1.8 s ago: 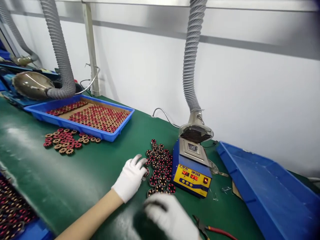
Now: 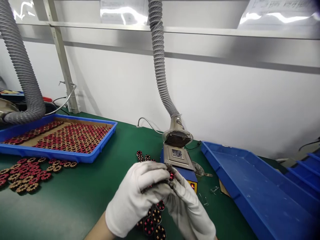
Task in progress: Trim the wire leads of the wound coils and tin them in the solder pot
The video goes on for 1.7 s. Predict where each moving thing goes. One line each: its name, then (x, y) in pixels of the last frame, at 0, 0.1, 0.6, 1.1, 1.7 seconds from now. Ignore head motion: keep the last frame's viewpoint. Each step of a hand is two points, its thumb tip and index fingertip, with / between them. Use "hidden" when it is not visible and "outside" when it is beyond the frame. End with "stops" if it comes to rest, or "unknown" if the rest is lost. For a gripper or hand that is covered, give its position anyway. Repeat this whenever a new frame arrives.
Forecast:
wound coil with red wire and grey ring: (169, 177) (165, 179) (161, 180) (161, 179) (163, 182)
left hand: (168, 190)/(172, 178) (159, 178)/(164, 179) (152, 178)/(159, 174) (145, 167)/(150, 164) (146, 172)/(153, 166)
right hand: (171, 181)/(167, 164) (169, 182)/(166, 167) (167, 182)/(163, 171) (171, 178)/(163, 173) (172, 179)/(161, 175)

